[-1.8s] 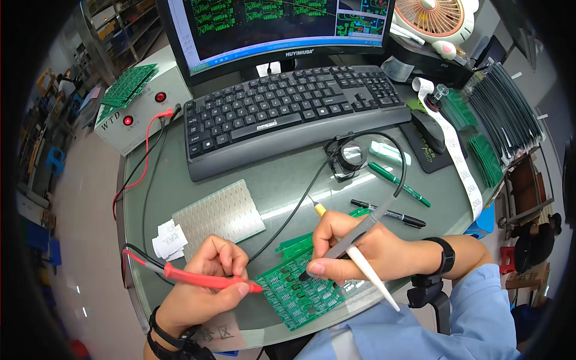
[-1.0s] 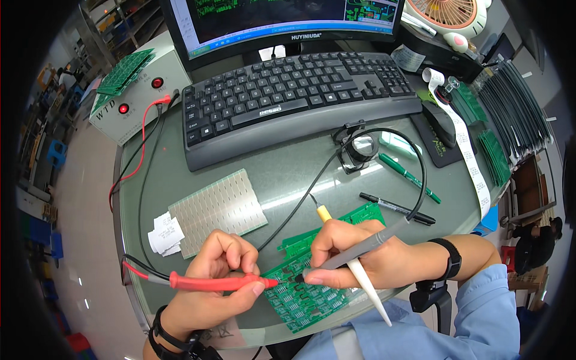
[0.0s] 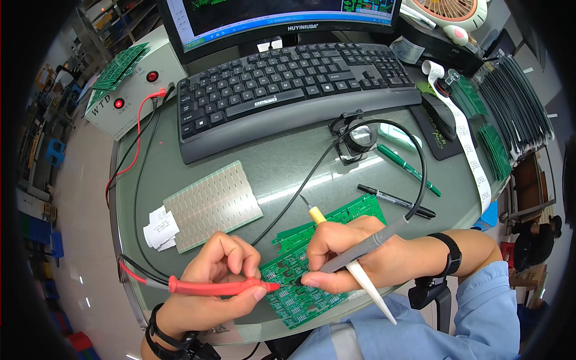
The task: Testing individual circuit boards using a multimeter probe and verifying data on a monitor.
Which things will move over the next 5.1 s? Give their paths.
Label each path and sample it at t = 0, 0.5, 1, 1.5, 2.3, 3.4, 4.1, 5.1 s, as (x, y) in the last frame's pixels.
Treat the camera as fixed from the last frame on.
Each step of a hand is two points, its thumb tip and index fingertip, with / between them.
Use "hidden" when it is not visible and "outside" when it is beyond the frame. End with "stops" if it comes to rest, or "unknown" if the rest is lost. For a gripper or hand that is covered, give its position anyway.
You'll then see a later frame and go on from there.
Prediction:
red test probe: (222, 288) (220, 286) (190, 251) (240, 138) (290, 275) hidden (281, 332) (280, 330)
gray test probe: (355, 252) (352, 249) (170, 198) (213, 106) (313, 205) (275, 317) stops
white craft knife with yellow collar: (354, 266) (353, 265) (335, 253) (304, 308) (418, 229) (436, 230) (419, 235) (421, 235)
green circuit board panel: (320, 268) (320, 268) (320, 268) (327, 249) (370, 269) (332, 237) (326, 248) (328, 246)
left hand: (263, 294)/(235, 267) (261, 293)/(236, 265) (208, 238)/(223, 240) (254, 118)/(273, 129) (346, 268)/(320, 300) (337, 327)/(348, 319) (335, 326)/(350, 313) (335, 325)/(352, 311)
right hand: (308, 289)/(322, 269) (308, 287)/(320, 268) (291, 272)/(303, 243) (308, 323)/(274, 310) (366, 253)/(356, 219) (386, 258)/(379, 248) (370, 253)/(377, 240) (373, 250)/(377, 240)

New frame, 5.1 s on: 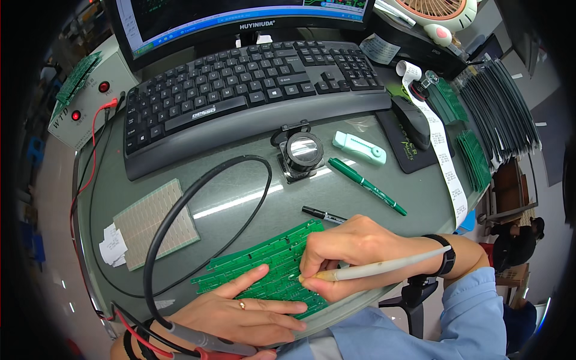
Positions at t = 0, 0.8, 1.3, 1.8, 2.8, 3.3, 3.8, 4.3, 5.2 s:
red test probe: (220, 355) (217, 346) (188, 292) (188, 318) (176, 290) (176, 293) (175, 293) (196, 317) (107, 175)
gray test probe: (214, 342) (214, 323) (168, 248) (163, 270) (166, 245) (166, 247) (165, 246) (184, 267) (101, 151)
white craft knife with yellow collar: (373, 268) (366, 290) (413, 215) (391, 283) (365, 269) (365, 271) (402, 240) (392, 288) (240, 314)
green circuit board panel: (268, 273) (271, 280) (287, 308) (287, 308) (273, 280) (272, 281) (279, 284) (277, 295) (268, 256)
green marker pen: (367, 186) (367, 186) (354, 202) (324, 244) (357, 262) (358, 264) (368, 217) (327, 242) (367, 185)
green marker cap: (341, 167) (341, 167) (312, 196) (256, 283) (238, 275) (241, 276) (239, 274) (263, 289) (340, 166)
left hand: (276, 355)/(295, 341) (271, 359)/(289, 346) (209, 275)/(251, 282) (230, 308)/(239, 315) (215, 271)/(225, 305) (218, 275)/(228, 309) (219, 278)/(228, 309) (241, 304)/(234, 325) (108, 137)/(146, 161)
right hand: (315, 283)/(320, 272) (334, 293)/(321, 283) (391, 220)/(396, 203) (313, 302)/(305, 243) (317, 282)/(331, 264) (316, 285)/(331, 266) (342, 240)/(346, 225) (321, 290)/(321, 266) (241, 322)/(205, 299)

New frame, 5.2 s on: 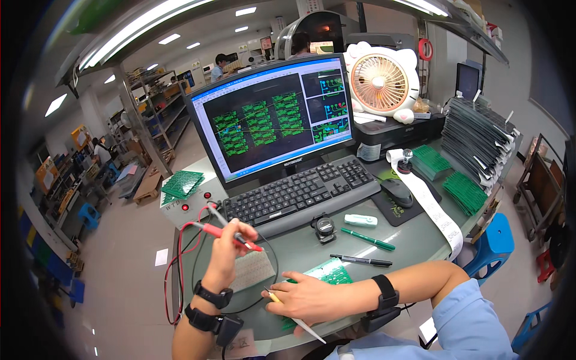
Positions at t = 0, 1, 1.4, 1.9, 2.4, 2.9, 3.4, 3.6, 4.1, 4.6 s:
red test probe: (231, 238) (258, 297) (223, 295) (236, 300) (239, 302) (239, 303) stops
gray test probe: (229, 227) (265, 273) (304, 278) (309, 286) stops
white craft knife with yellow collar: (295, 318) (302, 280) (322, 286) (317, 291) (319, 294) (318, 293) (316, 293) (319, 295) (316, 300) (317, 300)
green circuit board panel: (315, 288) (302, 303) stops
left hand: (234, 221)/(252, 234) (273, 283)/(280, 298) (247, 300)/(236, 291) (259, 305)/(243, 290) (261, 307)/(244, 293) (262, 308)/(244, 294) (261, 308)/(243, 294) (263, 309)/(244, 295) stops
right hand: (295, 328)/(275, 304) (269, 284)/(271, 278) (287, 292)/(297, 286) (290, 301)/(299, 292) stops

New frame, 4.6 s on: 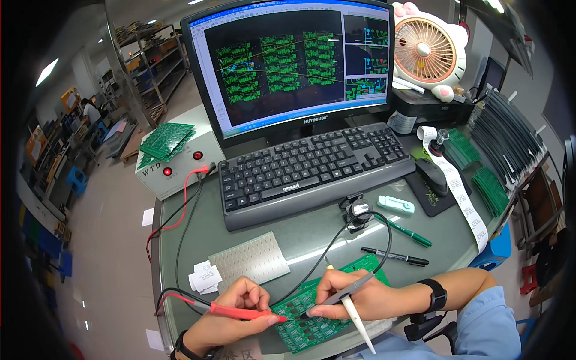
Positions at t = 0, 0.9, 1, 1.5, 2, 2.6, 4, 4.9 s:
red test probe: (248, 314) (233, 307) (232, 307) (207, 310) (240, 303) (313, 341) (357, 332) (357, 333)
gray test probe: (339, 295) (222, 277) (221, 277) (199, 284) (223, 282) (292, 330) (294, 328) hidden
white craft knife with yellow collar: (351, 310) (321, 209) (319, 215) (317, 330) (393, 288) (388, 221) (419, 300) (419, 303)
green circuit board panel: (326, 306) (326, 306) (326, 306) (350, 292) (341, 293) stops
left hand: (274, 320)/(255, 302) (242, 291)/(260, 312) (239, 290)/(260, 311) (203, 288)/(227, 313) (227, 278)/(260, 292) (345, 341)/(347, 336) (361, 334)/(367, 328) (368, 335)/(373, 332)
right hand: (314, 315)/(325, 302) (307, 199)/(310, 193) (304, 208)/(308, 198) (312, 343)/(275, 318) (378, 320)/(375, 283) (376, 214)/(369, 198) (381, 301)/(379, 288) (380, 304)/(384, 291)

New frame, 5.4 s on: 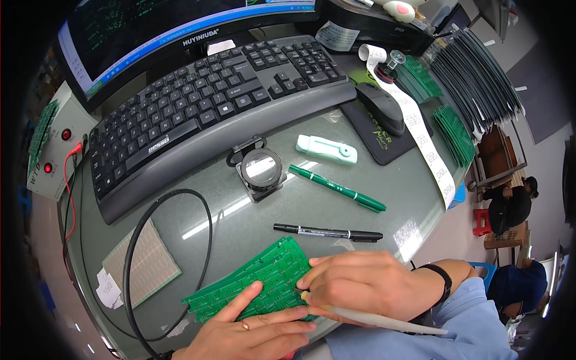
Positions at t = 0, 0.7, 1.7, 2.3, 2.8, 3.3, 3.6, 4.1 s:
white craft knife with yellow collar: (373, 319) (373, 306) (371, 319) (372, 316) (370, 311) (372, 312) stops
right hand: (325, 309)/(321, 296) (313, 302)/(322, 295) (320, 304)/(322, 297) (325, 306)/(323, 300) (315, 305)/(321, 294) (315, 305)/(321, 293) (321, 306)/(322, 298) (329, 309)/(321, 301)

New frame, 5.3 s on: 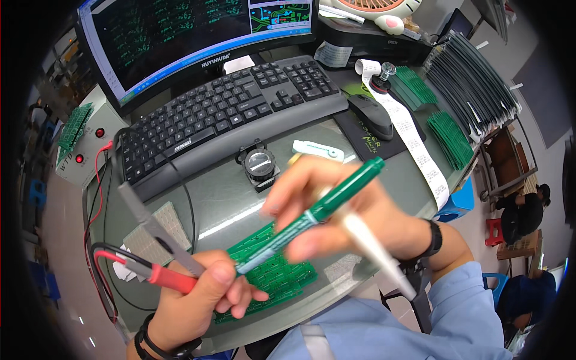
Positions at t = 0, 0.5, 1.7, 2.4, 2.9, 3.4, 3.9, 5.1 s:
red test probe: (183, 283) (181, 265) (186, 273) (193, 288) (172, 256) (150, 185) (115, 257) (145, 287)
gray test probe: (164, 236) (176, 227) (179, 231) (186, 245) (145, 216) (132, 160) (100, 241) (242, 255)
white craft knife with yellow collar: (356, 229) (332, 248) (326, 251) (336, 233) (336, 197) (253, 288) (269, 289) (260, 273)
green circuit board panel: (265, 273) (256, 264) (252, 262) (256, 276) (250, 280) (240, 292) (233, 288) (233, 288)
green marker pen: (311, 217) (339, 227) (344, 241) (306, 205) (306, 153) (310, 195) stops
green marker cap: hidden hidden hidden (250, 269) (298, 206) (282, 183) stops
left hand: (221, 259)/(235, 295) (210, 242)/(217, 284) (216, 249)/(224, 291) (231, 277)/(237, 304) (179, 222)/(215, 236) (145, 160)/(174, 163) (100, 224)/(122, 246) (168, 290)/(150, 267)
right hand: (286, 256)/(275, 213) (291, 262)/(301, 252) (287, 263)/(302, 250) (269, 242)/(277, 231) (280, 198)/(293, 201) (245, 298)/(225, 266) (245, 333)/(201, 274) (219, 279)/(231, 263)

